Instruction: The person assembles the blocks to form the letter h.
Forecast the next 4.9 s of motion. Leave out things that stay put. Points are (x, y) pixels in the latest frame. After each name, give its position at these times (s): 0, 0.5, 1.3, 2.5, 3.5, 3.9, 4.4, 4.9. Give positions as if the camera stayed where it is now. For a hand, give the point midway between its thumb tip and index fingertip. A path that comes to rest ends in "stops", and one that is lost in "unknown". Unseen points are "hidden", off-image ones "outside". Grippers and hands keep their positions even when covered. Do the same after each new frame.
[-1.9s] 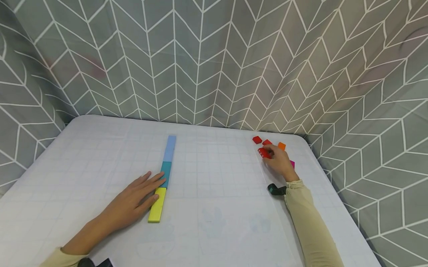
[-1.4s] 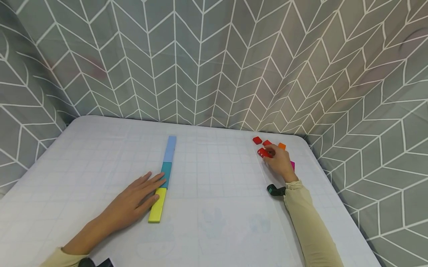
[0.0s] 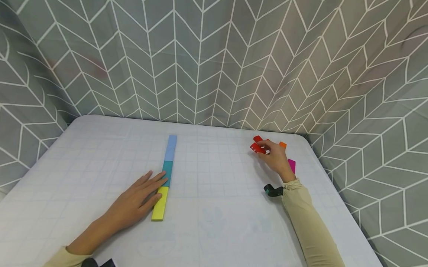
long red block with white dots: (258, 149) (254, 149) (248, 149) (227, 151) (212, 152) (207, 154) (203, 156) (197, 158)
right hand: (258, 149) (253, 148) (246, 150) (224, 151) (209, 153) (204, 155) (201, 157) (195, 159)

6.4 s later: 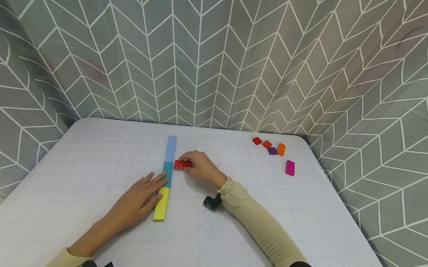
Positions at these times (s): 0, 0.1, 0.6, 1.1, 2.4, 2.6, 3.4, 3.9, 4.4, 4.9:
right hand: (180, 165) (179, 166) (178, 166) (178, 167) (201, 138) (206, 139) (247, 145) (272, 142) (282, 143) (281, 146)

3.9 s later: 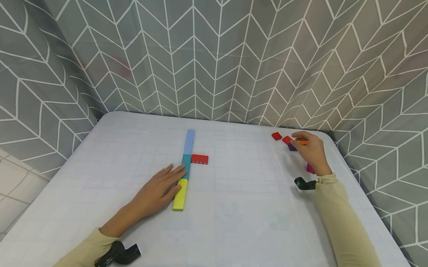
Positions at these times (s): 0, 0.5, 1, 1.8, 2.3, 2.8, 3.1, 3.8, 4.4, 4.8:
right hand: (293, 138) (304, 140) (303, 143) (304, 146) (304, 146) (296, 147) (293, 149) (296, 146) (294, 146) (293, 148)

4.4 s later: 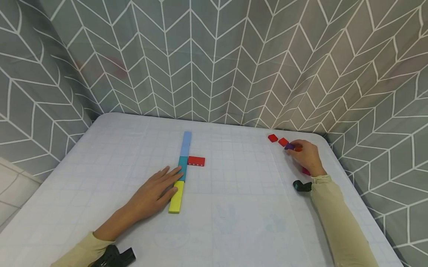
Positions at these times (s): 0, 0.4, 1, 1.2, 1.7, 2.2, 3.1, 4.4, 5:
small red square block: (283, 142) (283, 142) (283, 142) (283, 142) (283, 142) (284, 142) (280, 139) (256, 142) (244, 146)
right hand: (290, 148) (289, 150) (286, 143) (284, 143) (284, 143) (285, 144) (281, 140) (256, 143) (243, 147)

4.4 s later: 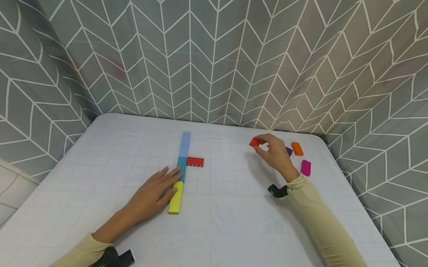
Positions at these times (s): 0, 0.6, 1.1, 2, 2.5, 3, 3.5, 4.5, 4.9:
small red square block: (255, 142) (243, 146) (238, 149) (230, 151) (225, 152) (221, 155) (218, 157) (210, 162) (209, 162)
right hand: (254, 144) (241, 148) (237, 150) (228, 152) (224, 153) (220, 156) (216, 158) (208, 163) (207, 163)

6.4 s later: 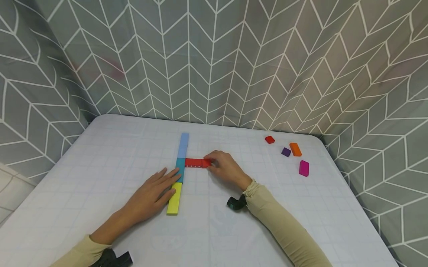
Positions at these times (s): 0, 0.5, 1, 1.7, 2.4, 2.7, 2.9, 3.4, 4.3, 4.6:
right hand: (204, 164) (204, 164) (205, 164) (205, 164) (205, 164) (205, 164) (205, 164) (205, 164) (255, 143) (266, 140)

